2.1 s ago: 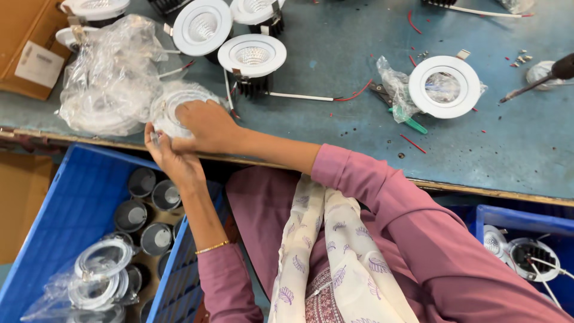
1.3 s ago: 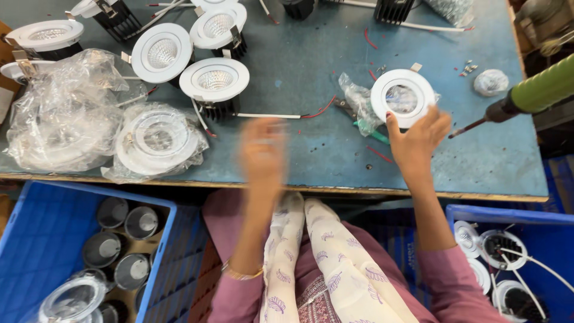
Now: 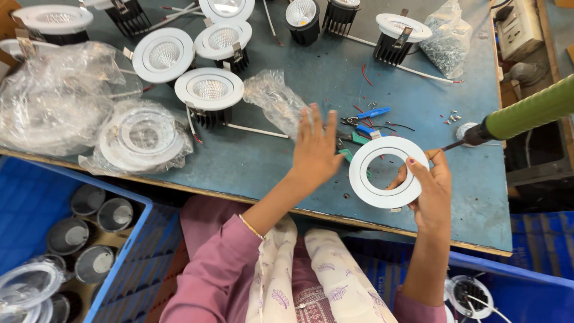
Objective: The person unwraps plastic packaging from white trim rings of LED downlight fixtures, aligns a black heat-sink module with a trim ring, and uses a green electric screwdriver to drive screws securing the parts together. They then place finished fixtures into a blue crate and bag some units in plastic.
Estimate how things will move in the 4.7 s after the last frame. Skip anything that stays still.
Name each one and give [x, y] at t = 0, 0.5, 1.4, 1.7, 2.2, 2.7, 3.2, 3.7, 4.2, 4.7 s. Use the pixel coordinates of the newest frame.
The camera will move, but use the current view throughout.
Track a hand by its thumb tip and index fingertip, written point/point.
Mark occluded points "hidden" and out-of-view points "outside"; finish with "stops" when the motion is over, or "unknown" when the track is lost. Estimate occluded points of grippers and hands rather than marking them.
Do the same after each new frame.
white trim ring: [388, 172] [350, 203] [351, 181] [346, 172] [352, 171] [367, 153] [390, 148] [337, 181] [326, 176] [341, 172]
clear plastic bag: [278, 100] [296, 85] [295, 115] [265, 121] [295, 89] [294, 121] [290, 128] [265, 134] [254, 143] [294, 137]
left hand: [330, 147]/[329, 111] [298, 119]/[298, 109] [305, 133]/[307, 114] [326, 144]/[331, 118] [336, 136]/[342, 107] [351, 171]/[355, 141] [298, 135]/[302, 111] [331, 171]/[346, 139] [316, 174]/[326, 148] [328, 193]/[341, 175]
right hand: [413, 161]/[417, 160] [357, 172]/[338, 139] [367, 149]/[349, 140] [362, 150]/[356, 137] [375, 153]/[363, 144] [394, 135]/[379, 127] [428, 138]/[415, 127] [350, 160]/[336, 151] [342, 168]/[331, 149] [372, 162]/[360, 149]

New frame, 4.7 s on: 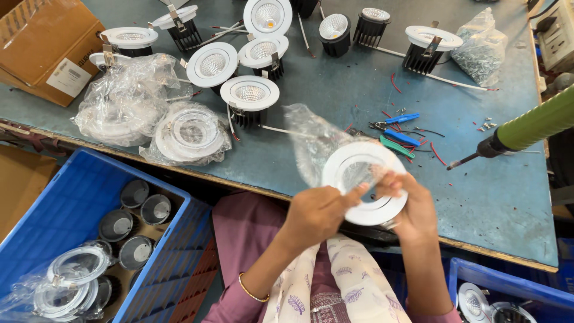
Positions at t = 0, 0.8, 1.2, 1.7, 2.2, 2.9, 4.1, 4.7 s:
white trim ring: [365, 183] [339, 174] [367, 158] [360, 167] [330, 170] [331, 152] [310, 145] [214, 110]
clear plastic bag: [320, 144] [317, 158] [378, 160] [360, 167] [324, 174] [331, 152] [308, 144] [214, 110]
white trim ring: hidden hidden hidden hidden hidden hidden [198, 67] [173, 170]
clear plastic bag: hidden hidden hidden hidden hidden hidden [198, 67] [172, 163]
left hand: [352, 203]/[365, 185] [392, 197]/[405, 182] [385, 247]/[397, 197] [337, 182]/[339, 156] [317, 174]/[327, 166] [335, 171]/[336, 145] [203, 76]/[187, 70] [131, 183]/[139, 166]
right hand: [398, 175]/[385, 162] [368, 184]/[363, 168] [386, 166]/[379, 155] [381, 174]/[374, 154] [346, 190]/[336, 176] [330, 188]/[339, 159] [326, 159]/[323, 139] [221, 137]/[203, 111]

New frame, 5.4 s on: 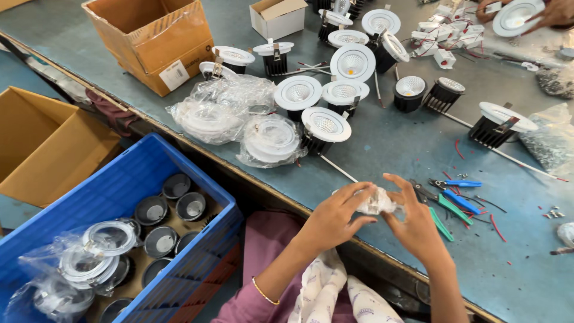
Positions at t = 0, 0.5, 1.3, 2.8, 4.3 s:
white trim ring: [370, 200] [376, 215] [382, 223] [293, 232] [317, 262]
clear plastic bag: [370, 200] [376, 215] [395, 216] [328, 221] [347, 257]
left hand: [373, 220]/[372, 187] [378, 220]/[378, 201] [378, 212]/[368, 173] [269, 228]/[277, 216] [289, 232]/[306, 209]
right hand: [380, 214]/[386, 176] [380, 229]/[383, 203] [423, 199]/[424, 199] [358, 220]/[358, 206] [348, 260]/[343, 243]

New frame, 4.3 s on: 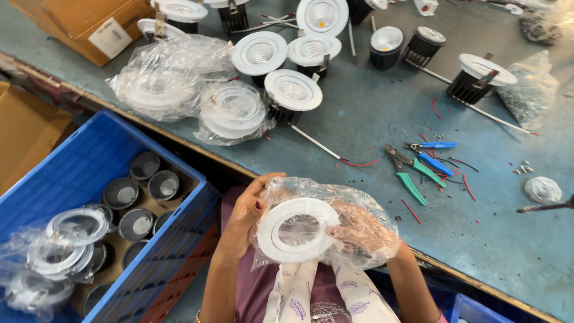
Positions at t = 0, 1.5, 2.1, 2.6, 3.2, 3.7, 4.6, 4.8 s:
white trim ring: [298, 231] [337, 186] [325, 187] [328, 189] [326, 182] [325, 189] [322, 189] [320, 189]
clear plastic bag: [327, 223] [273, 218] [321, 249] [321, 251] [318, 251] [316, 256] stops
left hand: [264, 207]/[283, 179] [251, 201]/[252, 193] [272, 183]/[303, 198] [276, 187]/[307, 198] [316, 230]/[302, 176] [313, 239]/[296, 181] [312, 240]/[297, 183] [308, 240]/[294, 183]
right hand: [328, 225]/[323, 208] [374, 181]/[358, 181] [389, 173]/[350, 184] [377, 178]/[350, 188] [369, 193]/[351, 182] [361, 196]/[348, 190] [362, 208]/[346, 189] [364, 209]/[345, 189]

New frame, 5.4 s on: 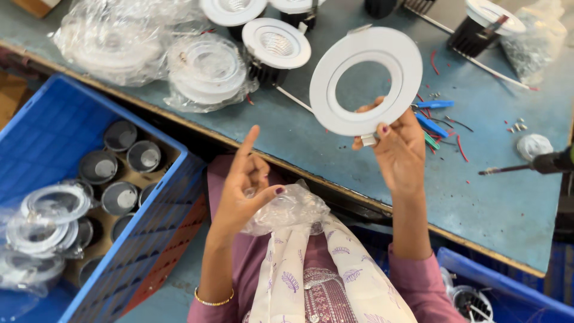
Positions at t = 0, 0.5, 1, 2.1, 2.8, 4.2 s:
white trim ring: [208, 68] [208, 68] [208, 68] [208, 68] [232, 23] [200, 69]
clear plastic bag: [208, 71] [208, 71] [208, 71] [208, 71] [229, 24] [199, 66]
white trim ring: [366, 82] [390, 61] [382, 73] [356, 48] stops
clear plastic bag: [285, 208] [246, 206] [232, 207] [242, 152] [258, 138] [208, 123]
white trim ring: hidden hidden hidden hidden [231, 70] [325, 116]
clear plastic bag: hidden hidden hidden hidden [241, 76] [325, 116]
left hand: [283, 193]/[254, 130] [218, 181]/[189, 136] [186, 179]/[165, 149] [221, 87]/[203, 83] [221, 89]/[207, 81] [325, 142]/[323, 94]
right hand: [385, 124]/[380, 100] [405, 106]/[401, 83] [405, 112]/[396, 92] [316, 80]/[312, 63] [246, 21]/[260, 19] [334, 125]/[332, 99]

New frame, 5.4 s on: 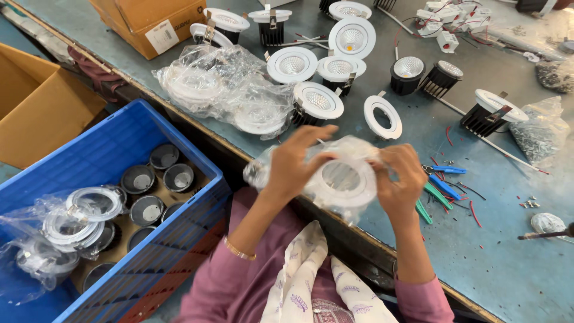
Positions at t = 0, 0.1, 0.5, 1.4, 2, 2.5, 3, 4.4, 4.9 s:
clear plastic bag: [258, 170] [294, 193] [293, 221] [243, 232] [270, 240] [277, 239] [270, 234] [270, 252] [272, 241]
white trim ring: [342, 179] [350, 178] [315, 178] [259, 189] [286, 196] [294, 198] [282, 185] [304, 220] [322, 203]
clear plastic bag: [343, 172] [354, 173] [326, 173] [284, 181] [322, 191] [326, 186] [318, 187] [328, 221] [330, 196]
left hand: [335, 158]/[329, 133] [317, 167]/[310, 139] [290, 179]/[296, 174] [236, 191]/[242, 178] [259, 190]/[268, 180] [273, 195]/[277, 188] [259, 180]/[265, 174] [279, 203]/[286, 201] [285, 202]/[287, 199]
right hand: [372, 159]/[378, 155] [386, 151]/[391, 157] [371, 158]/[369, 167] [407, 166]/[404, 168] [401, 185]/[396, 179] [362, 184]/[374, 161] [361, 201]/[370, 195] [342, 235]/[335, 207] [355, 211]/[352, 198]

